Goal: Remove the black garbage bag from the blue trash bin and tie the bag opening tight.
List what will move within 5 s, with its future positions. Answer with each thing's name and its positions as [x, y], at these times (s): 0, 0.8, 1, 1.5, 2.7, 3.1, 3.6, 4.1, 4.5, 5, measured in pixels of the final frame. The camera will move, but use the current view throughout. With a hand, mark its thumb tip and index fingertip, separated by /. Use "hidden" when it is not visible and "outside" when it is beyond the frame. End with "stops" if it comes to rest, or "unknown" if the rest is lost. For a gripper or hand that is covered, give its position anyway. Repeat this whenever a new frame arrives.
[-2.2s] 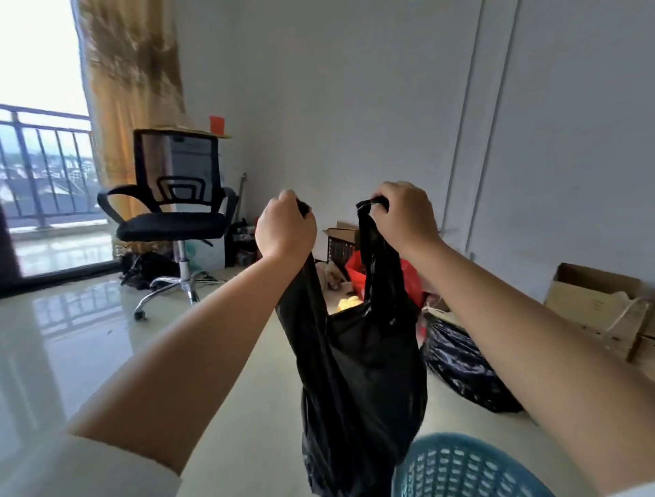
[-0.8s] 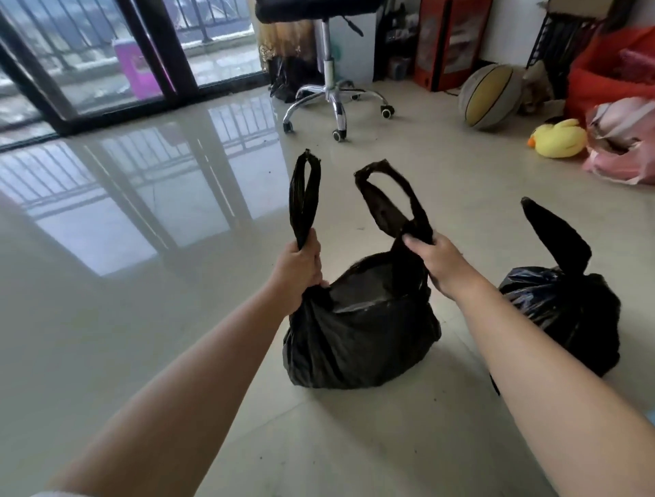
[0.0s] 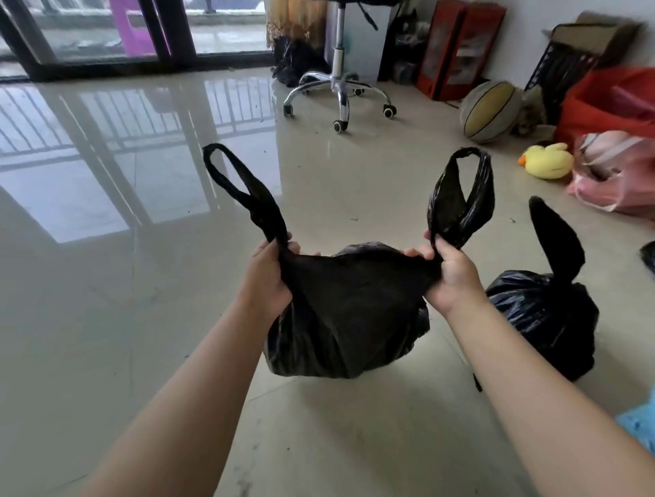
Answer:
black garbage bag: [348, 313] [336, 349] [340, 364] [345, 376] [341, 358] [349, 373] [345, 354] [340, 371] [345, 371] [353, 385]
left hand: [288, 238]/[292, 239] [298, 266]/[303, 262] [316, 309]/[319, 310] [335, 274]/[331, 309] [302, 287]/[301, 281] [332, 289]/[341, 296] [239, 260]/[245, 295] [223, 292]/[224, 317] [276, 318]/[284, 318] [317, 297]/[323, 319]
right hand: [428, 233]/[423, 237] [376, 241]/[378, 254] [357, 263]/[357, 277] [342, 315]/[354, 328] [379, 259]/[361, 290] [377, 256]/[370, 265] [418, 242]/[427, 272] [372, 334]/[395, 335] [372, 334]/[389, 339] [376, 343]/[391, 352]

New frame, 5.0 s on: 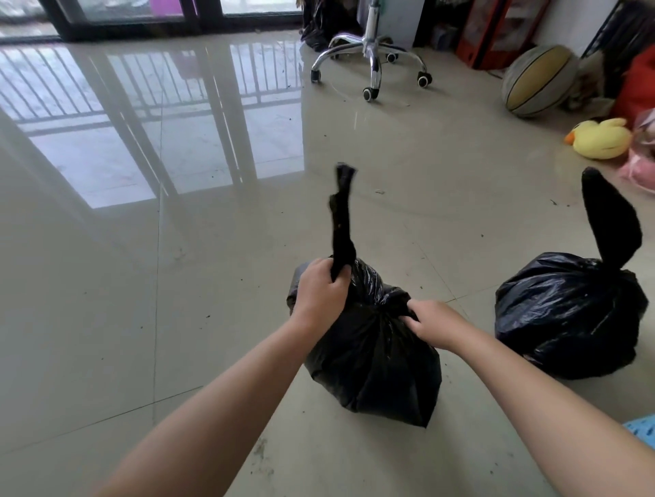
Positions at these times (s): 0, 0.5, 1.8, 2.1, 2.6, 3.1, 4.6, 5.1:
black garbage bag: [374, 354] [370, 374] [377, 363] [396, 340] [381, 337] [373, 294] [388, 380] [388, 381]
left hand: [342, 262]/[348, 284] [372, 302]/[376, 315] [353, 290]/[357, 300] [351, 283]/[359, 280] [355, 273]/[363, 277] [346, 273]/[321, 282] [351, 300]/[362, 299] [351, 310]/[364, 303]
right hand: [399, 315]/[415, 324] [397, 328]/[411, 336] [398, 292]/[382, 288] [388, 262]/[396, 278] [371, 250]/[380, 278] [387, 340]/[400, 343] [389, 336]/[390, 338] [387, 340]/[395, 339]

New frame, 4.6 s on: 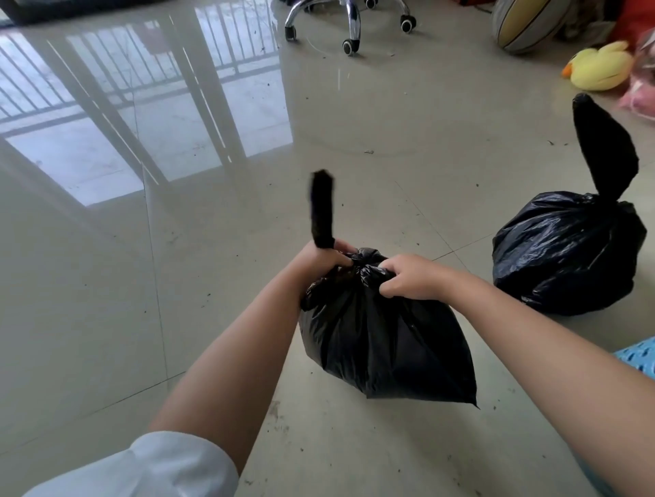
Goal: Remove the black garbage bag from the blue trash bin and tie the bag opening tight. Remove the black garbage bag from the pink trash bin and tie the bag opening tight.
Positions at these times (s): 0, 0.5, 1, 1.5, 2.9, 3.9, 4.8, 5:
black garbage bag: [387, 333] [387, 334] [375, 342] [372, 338] [364, 339] [473, 235] hidden hidden
black garbage bag: [569, 252] [569, 252] [569, 252] [569, 252] [569, 252] [622, 206] hidden hidden
left hand: [344, 261]/[356, 259] [346, 271]/[357, 262] [342, 281]/[334, 274] [319, 241]/[332, 251] [336, 207]/[334, 224] [514, 61]/[493, 79] unknown
right hand: [384, 292]/[384, 292] [383, 296]/[390, 293] [367, 282]/[381, 301] [376, 266]/[364, 262] [424, 272]/[429, 271] outside unknown

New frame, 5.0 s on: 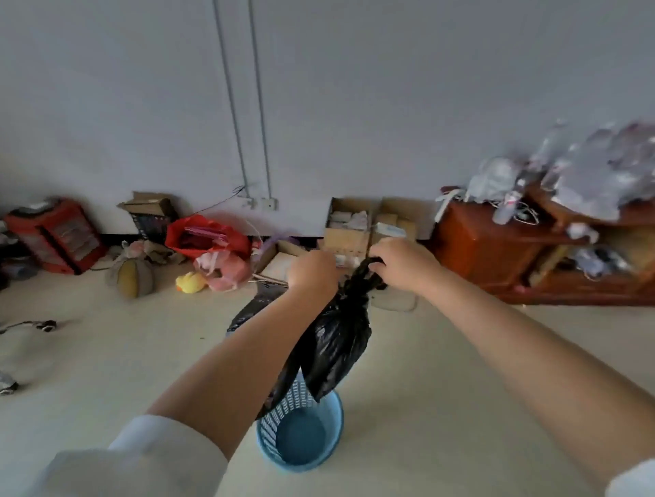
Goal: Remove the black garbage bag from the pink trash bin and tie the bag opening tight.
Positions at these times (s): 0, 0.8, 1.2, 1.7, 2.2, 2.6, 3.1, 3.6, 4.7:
black garbage bag: [261, 318] outside outside hidden hidden hidden hidden hidden hidden
black garbage bag: [336, 340] outside hidden hidden hidden hidden hidden hidden hidden
left hand: [322, 271]/[319, 259] outside unknown

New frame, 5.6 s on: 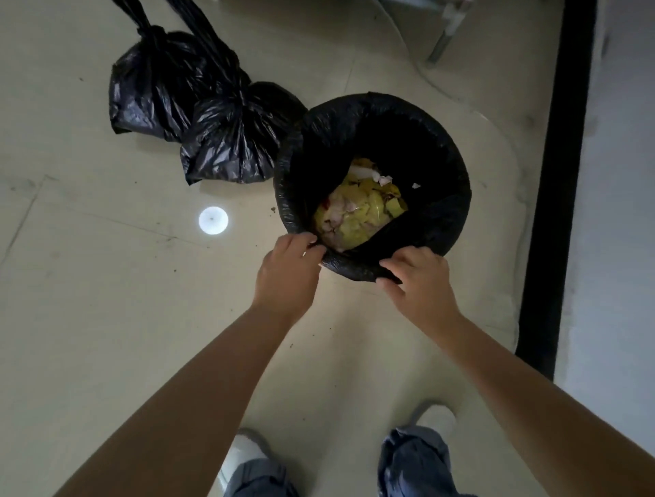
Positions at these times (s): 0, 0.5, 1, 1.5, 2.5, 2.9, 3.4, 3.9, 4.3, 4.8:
black garbage bag with food scraps: [372, 184] [375, 180] [377, 181] [373, 185] [393, 189] [385, 181] [381, 191] [394, 127] [85, 53] [48, 304]
left hand: [310, 272]/[319, 251] [334, 201]/[332, 200] [315, 208]/[308, 179] [320, 183]/[299, 186] [347, 163]/[343, 154] [329, 128]/[285, 115] [362, 30]/[371, 34] unknown
right hand: [376, 286]/[384, 279] [386, 217]/[389, 224] [375, 266]/[395, 260] [423, 222]/[440, 221] [440, 282]/[468, 283] [449, 269]/[460, 279] [585, 88]/[588, 95] unknown

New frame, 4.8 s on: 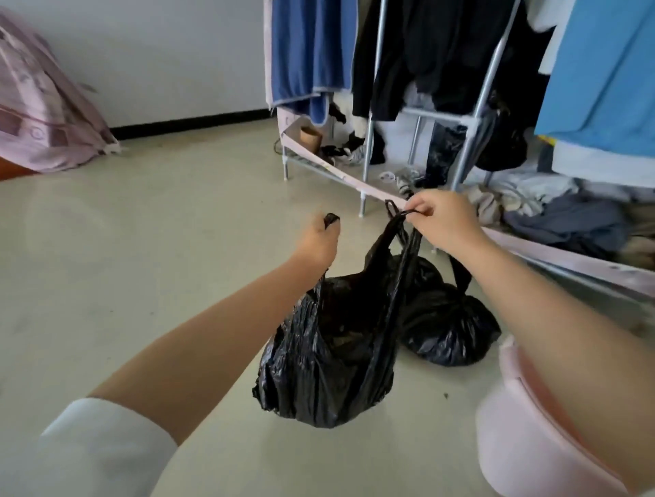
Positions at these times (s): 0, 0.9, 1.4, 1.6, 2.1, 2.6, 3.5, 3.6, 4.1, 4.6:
black garbage bag with food scraps: [330, 354] [315, 382] [324, 394] [322, 389] [335, 398] [333, 407] [330, 393] stops
left hand: [332, 223]/[332, 233] [276, 302]/[291, 311] [267, 347]/[271, 327] [264, 327]/[272, 324] [309, 360]/[305, 359] [299, 334]/[304, 359] [286, 336]/[290, 329] [286, 337]/[283, 330] [284, 333]/[297, 341] [254, 323]/[261, 338]
right hand: [411, 211]/[400, 207] [322, 315]/[319, 303] [344, 297]/[343, 311] [341, 317]/[336, 323] [340, 312]/[340, 327] [326, 363]/[335, 371] [331, 332]/[326, 339] [333, 335]/[327, 343] [327, 338]/[329, 343] [341, 297]/[348, 313]

